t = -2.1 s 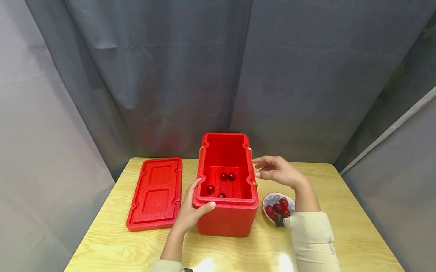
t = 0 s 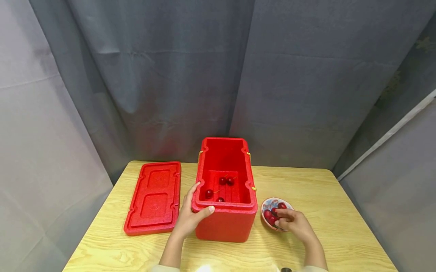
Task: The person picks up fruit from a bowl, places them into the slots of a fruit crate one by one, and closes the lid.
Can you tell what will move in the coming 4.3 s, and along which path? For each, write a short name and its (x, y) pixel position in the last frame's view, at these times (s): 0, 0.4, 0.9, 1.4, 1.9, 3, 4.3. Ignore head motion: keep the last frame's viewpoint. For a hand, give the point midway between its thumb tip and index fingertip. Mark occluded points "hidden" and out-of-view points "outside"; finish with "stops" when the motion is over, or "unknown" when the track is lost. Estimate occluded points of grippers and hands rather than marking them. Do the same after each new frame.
red cherry: (272, 221) (272, 220) (273, 218) (276, 205) (275, 183) (249, 149) (224, 164)
right hand: (281, 215) (277, 216) (277, 215) (281, 201) (280, 180) (256, 149) (230, 161)

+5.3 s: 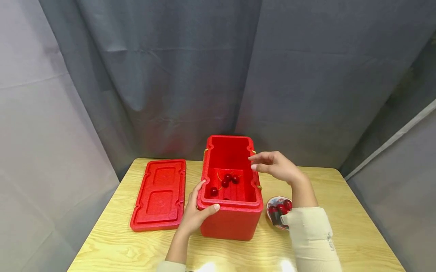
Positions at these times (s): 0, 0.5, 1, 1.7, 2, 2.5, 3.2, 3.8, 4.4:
dark red cherry: (287, 204) (287, 204) (287, 204) (287, 204) (287, 204) (286, 204) (285, 202) (288, 198) (287, 183)
right hand: (256, 164) (269, 179) (290, 189) (297, 200) (295, 201) (292, 201) (290, 199) (293, 196) (293, 182)

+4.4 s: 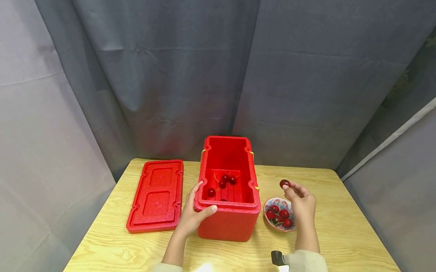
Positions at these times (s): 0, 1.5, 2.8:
dark red cherry: (285, 184) (264, 150) (228, 150)
right hand: (290, 183) (271, 149) (235, 150)

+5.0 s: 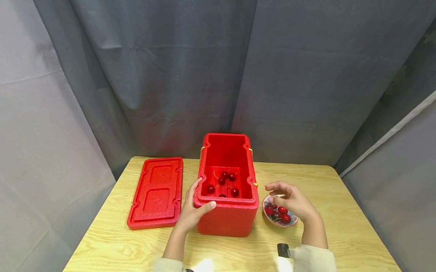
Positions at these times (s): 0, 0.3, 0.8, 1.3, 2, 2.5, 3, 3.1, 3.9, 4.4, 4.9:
bright red cherry: (269, 211) (269, 211) (269, 211) (269, 211) (270, 210) (271, 207) (282, 199) (283, 197) (275, 175) (265, 155) (248, 139)
right hand: (273, 192) (276, 199) (281, 204) (279, 207) (275, 207) (277, 205) (286, 196) (287, 195) (281, 172) (271, 154) (255, 139)

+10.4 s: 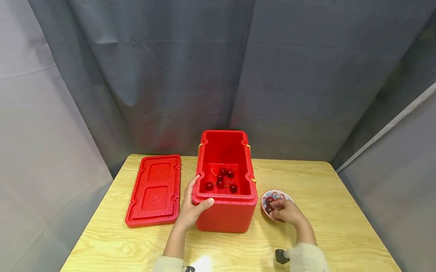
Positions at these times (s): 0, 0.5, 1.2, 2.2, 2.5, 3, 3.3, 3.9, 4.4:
dark red cherry: (272, 212) (273, 211) (273, 209) (278, 196) (281, 188) (274, 177) (267, 166) (256, 150) (248, 139)
right hand: (276, 208) (276, 208) (277, 205) (284, 195) (288, 188) (281, 177) (274, 165) (264, 149) (254, 139)

